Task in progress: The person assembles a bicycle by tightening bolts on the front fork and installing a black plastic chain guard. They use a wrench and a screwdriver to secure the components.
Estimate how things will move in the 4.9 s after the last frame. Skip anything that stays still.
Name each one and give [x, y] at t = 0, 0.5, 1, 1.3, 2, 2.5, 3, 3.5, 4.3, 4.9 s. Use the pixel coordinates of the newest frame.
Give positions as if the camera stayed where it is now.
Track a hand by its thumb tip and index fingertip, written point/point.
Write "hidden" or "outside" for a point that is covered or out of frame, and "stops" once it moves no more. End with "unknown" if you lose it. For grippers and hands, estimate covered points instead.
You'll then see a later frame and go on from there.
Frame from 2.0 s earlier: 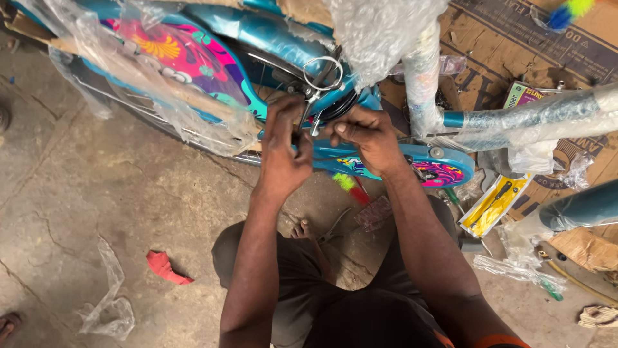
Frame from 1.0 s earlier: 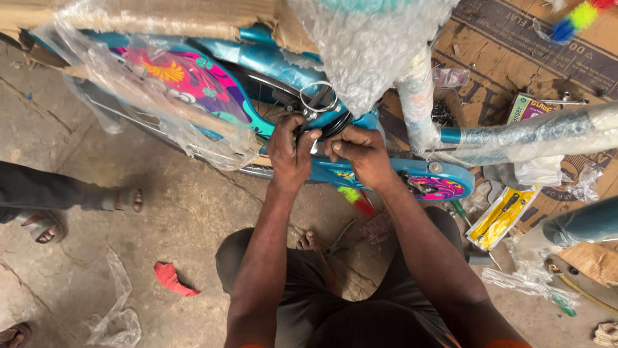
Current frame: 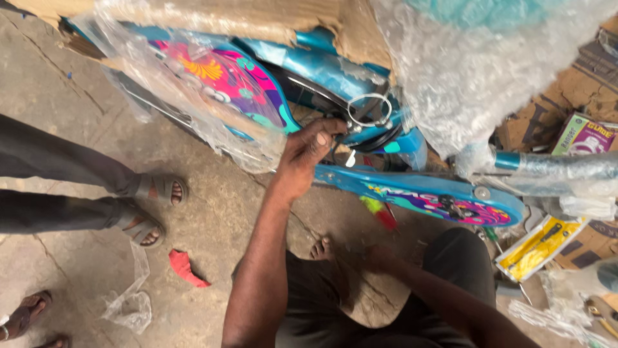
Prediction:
metal pliers: [325, 217] [312, 202] [311, 165] [313, 168] [324, 155] [330, 154] [331, 142] [327, 142] [333, 139] [333, 143]
left hand: [324, 135]/[342, 129] [319, 134]/[328, 137] [287, 131]/[303, 142] [285, 139]/[311, 150] [298, 154]/[298, 155] [297, 153]/[302, 155] [351, 162]/[340, 124] [350, 154]/[340, 128] [355, 151]/[349, 127] [353, 154]/[344, 131]
right hand: [365, 263]/[359, 257] [309, 233]/[302, 215] [297, 186]/[297, 171] [292, 179]/[294, 165] [290, 169]/[294, 147] [306, 165]/[295, 163] [294, 171]/[302, 167] [290, 167]/[299, 166] [305, 174]/[304, 166] [303, 173]/[306, 167]

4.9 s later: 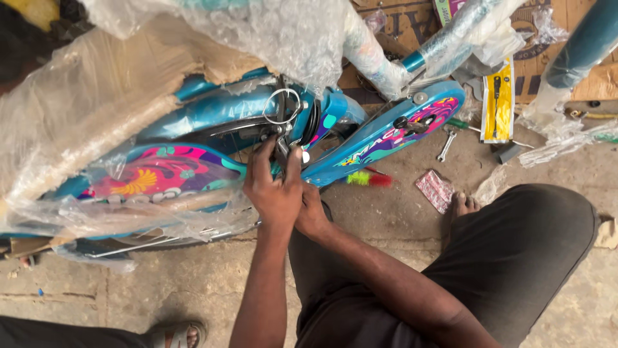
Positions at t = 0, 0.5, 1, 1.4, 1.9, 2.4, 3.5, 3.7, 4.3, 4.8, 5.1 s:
metal pliers: [282, 155] [311, 191] [296, 171] [285, 156] [283, 163] [280, 152] [277, 149] [281, 154] [320, 182] [318, 180] [286, 200]
left hand: [296, 145]/[275, 135] [276, 152]/[263, 145] [274, 162]/[267, 149] [292, 169]/[276, 153] [275, 160]/[261, 143] [303, 142]/[294, 145] [292, 138]/[284, 135] [295, 146]/[283, 134] [292, 152]/[275, 130] [297, 166]/[277, 131] [293, 170]/[274, 135]
right hand: [279, 195]/[278, 188] [309, 193]/[307, 187] [289, 229]/[276, 219] [277, 204]/[282, 173] [280, 189]/[274, 182] [280, 191]/[285, 189] [278, 192]/[281, 183] [281, 187]/[277, 179] [328, 205]/[321, 197] [325, 209]/[308, 196] [283, 220]/[269, 206]

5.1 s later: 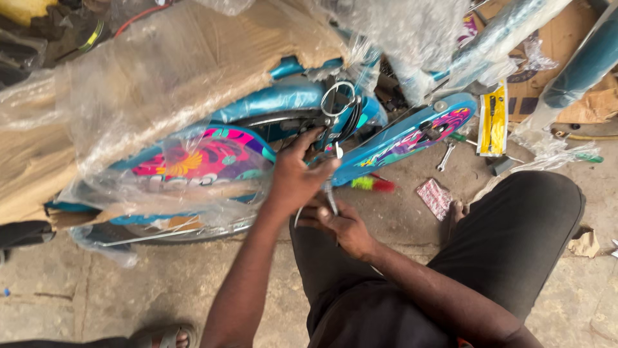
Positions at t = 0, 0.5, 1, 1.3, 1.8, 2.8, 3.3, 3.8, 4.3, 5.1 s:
metal pliers: [323, 193] [303, 208] [287, 221] [293, 181] [330, 180] [322, 169] [306, 161] [297, 178] [336, 163] [362, 129]
left hand: [338, 163]/[320, 129] [329, 151]/[322, 150] [346, 166]/[337, 157] [345, 168]/[336, 159] [316, 154]/[313, 131] [335, 160]/[332, 127] [333, 157]/[334, 129] [332, 158]/[334, 129] [331, 160]/[330, 128] [330, 163]/[329, 131]
right hand: [323, 212]/[305, 199] [327, 225]/[319, 222] [320, 231]/[312, 213] [314, 204]/[304, 186] [310, 200]/[300, 172] [316, 210]/[298, 182] [304, 201]/[296, 191] [300, 199]/[296, 190] [311, 197]/[293, 182] [327, 187]/[311, 191]

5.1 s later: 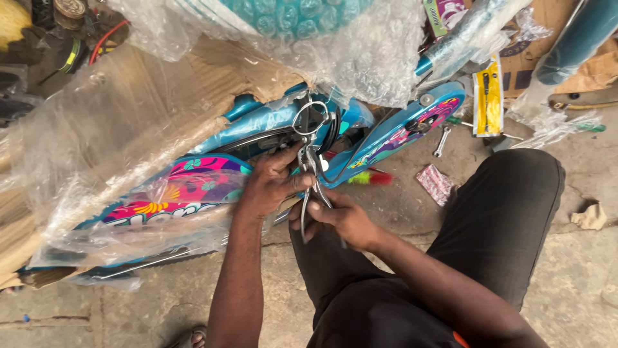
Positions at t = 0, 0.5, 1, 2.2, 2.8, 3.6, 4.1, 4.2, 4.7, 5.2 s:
metal pliers: [313, 186] [360, 209] [343, 169] [353, 207] [392, 205] [378, 233] stops
small black metal clamp: hidden hidden hidden hidden hidden [295, 161] [317, 209] [333, 207] [367, 203] [376, 196]
left hand: [311, 180]/[309, 143] [324, 179]/[310, 140] [300, 167]/[299, 144] [317, 154]/[305, 149] [324, 158]/[303, 148] [307, 179]/[292, 169] [324, 199]/[320, 200] [343, 200]/[338, 199] [360, 196]/[365, 203] [329, 188]/[368, 163]
right hand: [312, 204]/[297, 207] [365, 226]/[346, 215] [353, 188]/[349, 197] [356, 224]/[359, 220] [383, 216]/[388, 210] [352, 173]/[349, 168] [362, 193]/[358, 188] [362, 197]/[357, 192] [374, 201]/[373, 199] [386, 210]/[383, 197]

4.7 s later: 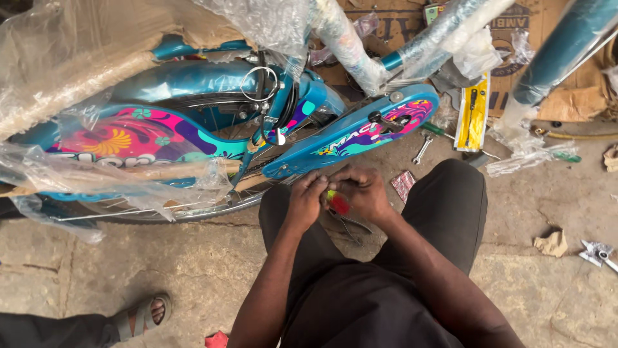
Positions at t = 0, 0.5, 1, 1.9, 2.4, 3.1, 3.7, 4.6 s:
small black metal clamp: [327, 186] [338, 180] [348, 174] [336, 178] [345, 170] [260, 120] [264, 117] [253, 119]
left hand: [324, 178]/[328, 187] [290, 164]/[334, 146] [336, 165]/[346, 161] [327, 171]/[337, 174] [311, 161]/[310, 157] [262, 125]/[256, 114] [265, 125]/[258, 117] [268, 113]/[253, 123]
right hand: [333, 183]/[331, 180] [349, 198]/[348, 184] [349, 182]/[346, 175] [332, 181]/[331, 171] [333, 170]/[334, 160] [271, 128]/[269, 116] [277, 122]/[275, 116] [310, 200]/[310, 196]

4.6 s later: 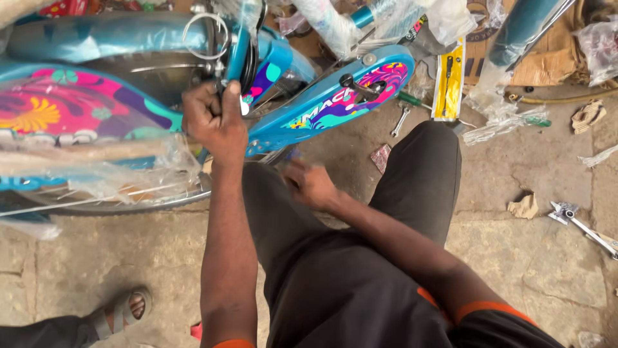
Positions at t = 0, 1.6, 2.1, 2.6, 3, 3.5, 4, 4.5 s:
green-handled screwdriver: [525, 121] [525, 121] [525, 121] [505, 111] [510, 149] [296, 134] [277, 132] [277, 133]
small black metal clamp: [218, 87] hidden hidden hidden hidden [235, 94] [241, 91] [245, 88]
left hand: [234, 80]/[219, 92] [220, 97]/[211, 107] unknown
right hand: [289, 178]/[289, 174] [313, 168]/[313, 160] [527, 132]/[534, 127] [496, 109]/[501, 93] [504, 154]/[505, 152] [316, 161]/[316, 140] [296, 156]/[284, 143] [294, 149]/[299, 137]

